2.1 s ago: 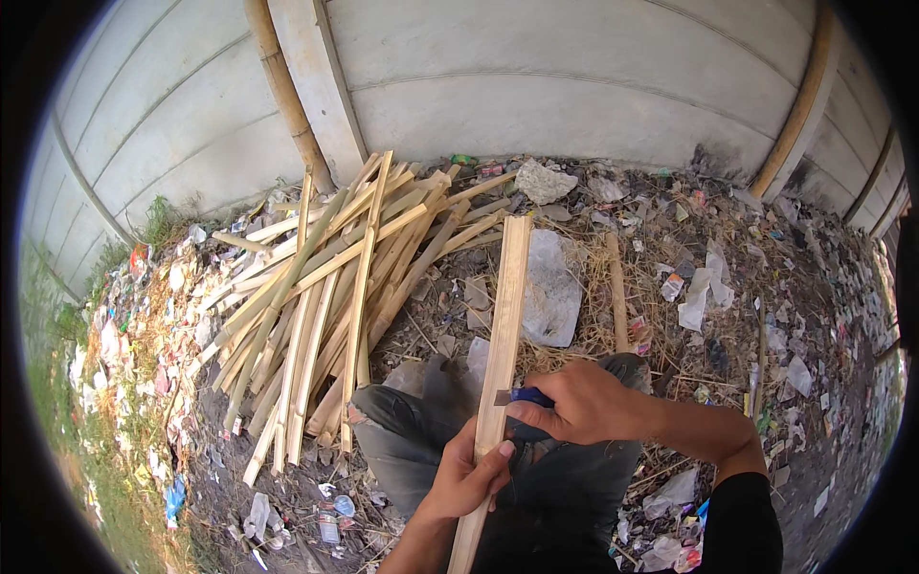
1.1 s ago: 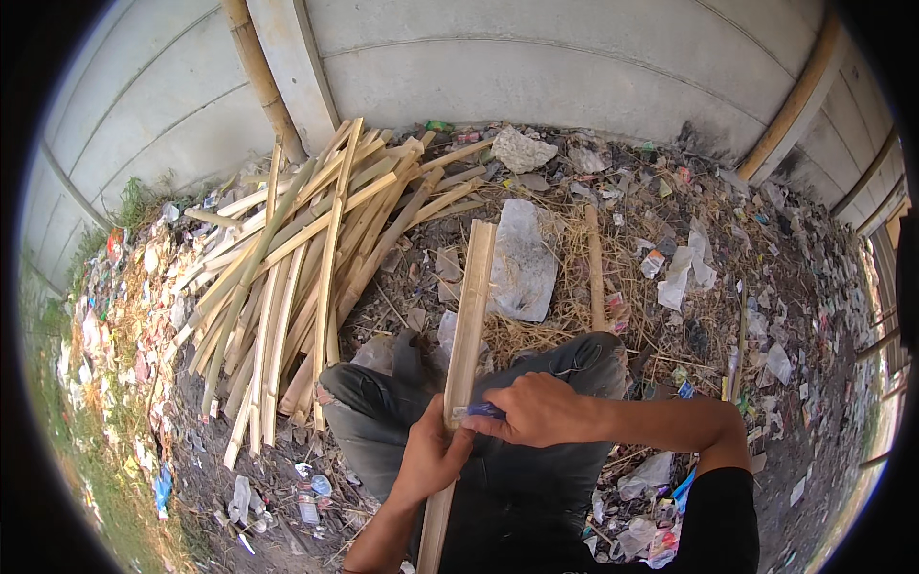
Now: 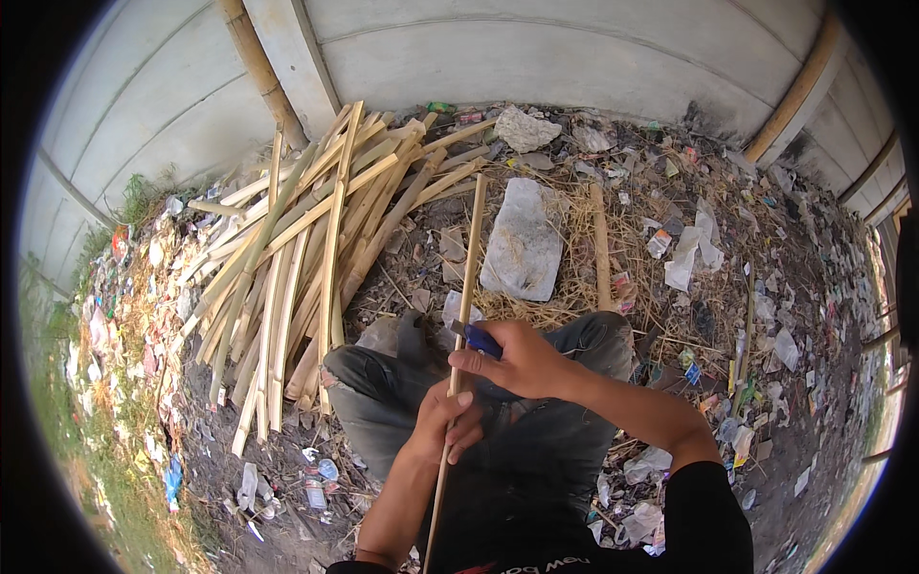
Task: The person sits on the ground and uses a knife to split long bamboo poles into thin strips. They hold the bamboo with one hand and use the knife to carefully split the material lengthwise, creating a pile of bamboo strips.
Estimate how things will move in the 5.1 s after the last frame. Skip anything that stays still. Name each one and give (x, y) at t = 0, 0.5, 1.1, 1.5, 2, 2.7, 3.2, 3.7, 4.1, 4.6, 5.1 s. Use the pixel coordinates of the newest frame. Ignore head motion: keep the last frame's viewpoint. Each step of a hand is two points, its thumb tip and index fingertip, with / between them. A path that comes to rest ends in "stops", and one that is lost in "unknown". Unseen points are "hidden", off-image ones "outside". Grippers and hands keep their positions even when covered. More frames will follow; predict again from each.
bamboo strip (pale, flat): (459, 352) (463, 364) (473, 372) (458, 355) (461, 370) (454, 368) (450, 374) (454, 367) (473, 359) (452, 356) (445, 358)
blue utility knife: (481, 340) (484, 368) (565, 209) (495, 343) (528, 243) (490, 298) (513, 248) (549, 228) (499, 279) (476, 354) (469, 375)
left hand: (466, 390)/(467, 399) (471, 399)/(459, 405) (484, 422)/(467, 426) (475, 405)/(469, 394) (469, 420)/(464, 407) (461, 428)/(443, 428) (455, 427)/(437, 429) (472, 418)/(457, 416) (485, 397)/(461, 361) (464, 396)/(446, 353) (461, 397)/(443, 352)
right hand: (456, 355)/(469, 347) (469, 381)/(515, 369) (541, 208)/(560, 234) (480, 350)/(517, 340) (494, 296)/(523, 302) (461, 308)/(483, 316) (477, 296)/(529, 312) (524, 227)/(542, 255) (471, 291)/(482, 294) (455, 369)/(481, 356) (457, 375)/(495, 374)

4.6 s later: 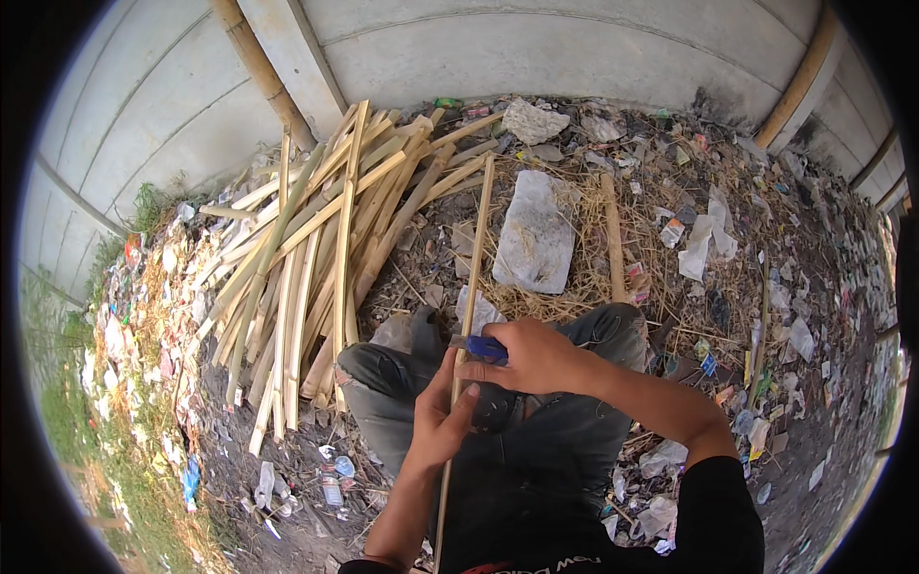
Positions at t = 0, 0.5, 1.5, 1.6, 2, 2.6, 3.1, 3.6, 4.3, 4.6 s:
blue utility knife: (485, 349) (479, 370) (481, 378) (480, 358) (472, 383) (472, 344) (512, 267) (474, 350) (490, 303) (491, 307)
left hand: (475, 391)/(456, 348) (472, 393)/(454, 348) (436, 361)/(463, 390) (437, 361)/(463, 392) (442, 362)/(461, 395) (443, 347)/(458, 374) (450, 361)/(467, 394) (442, 357)/(461, 385) (437, 365)/(462, 400) (438, 365)/(462, 401)
right hand: (464, 364)/(492, 350) (467, 370)/(506, 369) (471, 383)/(504, 376) (468, 374)/(501, 364) (459, 373)/(498, 368) (457, 358)/(499, 353) (485, 294)/(521, 306) (461, 363)/(503, 357) (464, 382)/(504, 373) (469, 346)/(510, 345)

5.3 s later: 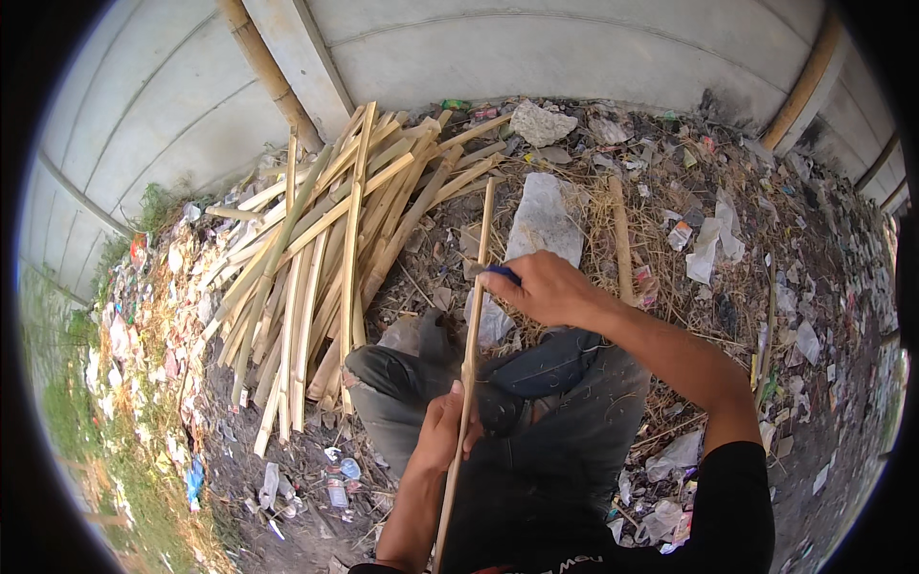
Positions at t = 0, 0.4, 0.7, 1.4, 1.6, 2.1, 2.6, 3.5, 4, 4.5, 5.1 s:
bamboo strip (pale, flat): (468, 370) (464, 364) (470, 383) (471, 386) (476, 390) (460, 372) (460, 379) (466, 357) (548, 302) (548, 285) (564, 238)
blue utility knife: (501, 273) (485, 354) (546, 202) (531, 243) (558, 205) (493, 358) (492, 344) (498, 299) (689, 206) (720, 179) (603, 212)
left hand: (454, 380)/(473, 419) (448, 385)/(465, 424) (452, 401)/(466, 441) (449, 403)/(462, 442) (456, 410)/(468, 448) (442, 397)/(458, 434) (447, 405)/(458, 439) (438, 398)/(468, 417) (380, 439)/(379, 423) (363, 410)/(387, 427) (496, 392)/(482, 348)
right hand: (490, 285)/(528, 295) (475, 341)/(511, 340) (535, 211)/(562, 244) (509, 254)/(543, 277) (543, 210)/(560, 243) (475, 370)/(504, 366) (485, 351)/(519, 348) (474, 303)/(477, 321) (711, 140)/(694, 154) (721, 134)/(720, 153) (566, 215)/(560, 195)

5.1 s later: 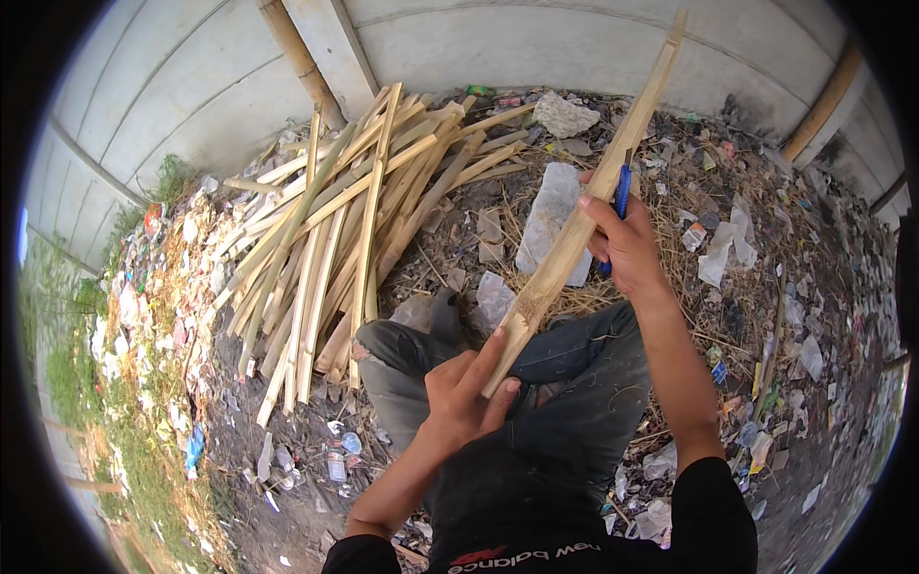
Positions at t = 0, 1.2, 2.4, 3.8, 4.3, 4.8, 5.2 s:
bamboo strip (pale, flat): (582, 222) (666, 224) (787, 328) stops
blue utility knife: (620, 201) (673, 234) (701, 350) (619, 262) (596, 267) (584, 266) (582, 297)
bamboo strip (with rough node): (370, 205) (370, 205) (370, 205) (450, 210) (534, 263) (542, 267) (536, 301)
thin bamboo sliver: hidden hidden hidden hidden hidden (449, 203) (89, 88)
left hand: (505, 369)/(496, 324) (478, 377)/(476, 365) (359, 311)/(336, 291) (371, 303)/(361, 296) (429, 325)/(420, 325) (320, 209)/(324, 209) (95, 116)/(78, 128)
right hand: (585, 201)/(580, 182) (648, 236)/(647, 235) (693, 350)/(699, 354) (601, 253)/(608, 238) (590, 240)/(586, 234) (556, 257)/(556, 259) (556, 286)/(555, 287)

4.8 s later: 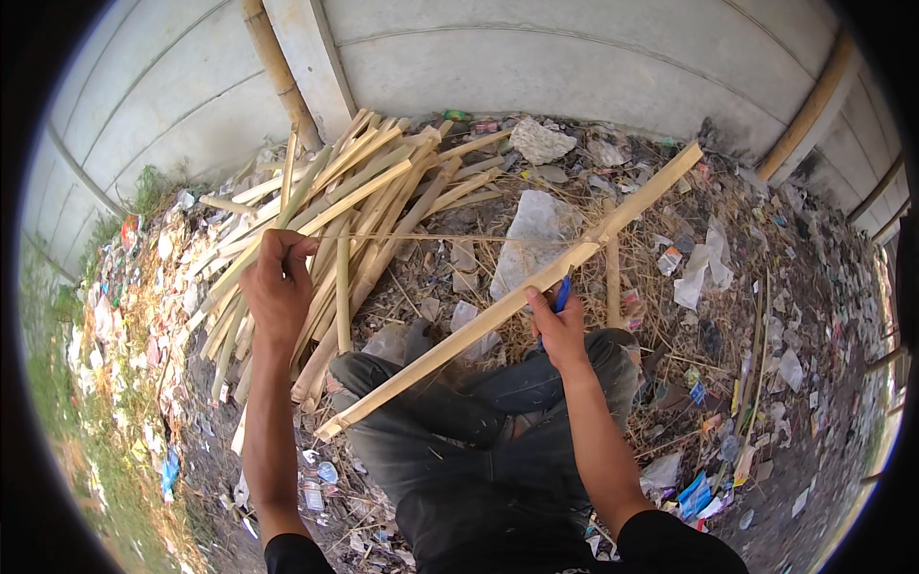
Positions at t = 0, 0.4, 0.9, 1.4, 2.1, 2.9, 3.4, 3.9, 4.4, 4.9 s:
blue utility knife: (560, 298) (563, 329) (590, 296) (698, 377) hidden hidden (641, 459) (641, 459) (641, 459) hidden
bamboo strip (with rough node): (517, 298) (510, 332) (496, 268) (352, 217) (351, 129) (401, 119) (404, 123) (402, 128) (402, 136) (410, 116)
machete with brown handle: (650, 370) (650, 370) (650, 370) (650, 370) (646, 372) (688, 340) (646, 274) (537, 249) (531, 246) (529, 254)
right hand: (532, 290)/(531, 291) (532, 318)/(530, 319) (557, 269)/(549, 272) (675, 375)/(668, 378) (623, 395)/(641, 401) (682, 367)/(679, 379) (650, 318)/(666, 305) (607, 252)/(616, 242) (578, 261)/(590, 235) (537, 266)/(546, 284)

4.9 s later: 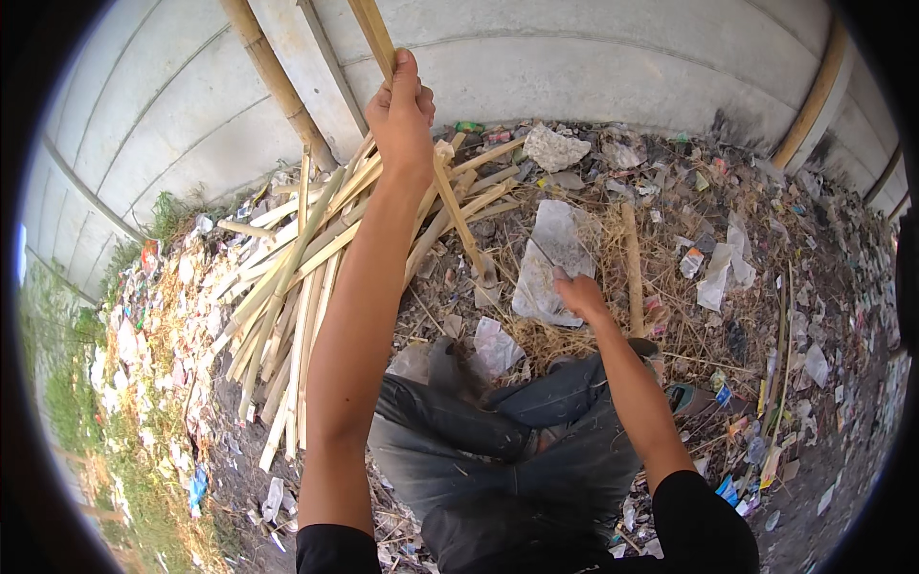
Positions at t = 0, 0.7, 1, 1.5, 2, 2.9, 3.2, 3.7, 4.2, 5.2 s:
bamboo strip (with rough node): (419, 136) (426, 132) (415, 137) (415, 136) (414, 135) (405, 121) (402, 115) (419, 143) stops
machete with brown handle: (551, 265) (502, 263) (676, 189) (691, 163) (609, 175) (506, 307) (514, 275) (517, 240) (578, 181) (497, 287)
left hand: (399, 50)/(418, 89) (404, 45)/(424, 95) (396, 49)/(419, 95) (390, 50)/(412, 97) (388, 51)/(411, 99) (390, 72)/(414, 113) (368, 40)/(397, 88) (409, 63)/(422, 106) (407, 57)/(423, 99) (399, 58)/(418, 105)
right hand: (559, 278)/(569, 296) (531, 318)/(522, 355) (588, 316)/(543, 328) (653, 293)/(581, 310) (607, 287)/(552, 318) (515, 344)/(509, 374) (544, 318)/(529, 361) (543, 299)/(525, 343) (556, 303)/(519, 340) (529, 317)/(515, 359)

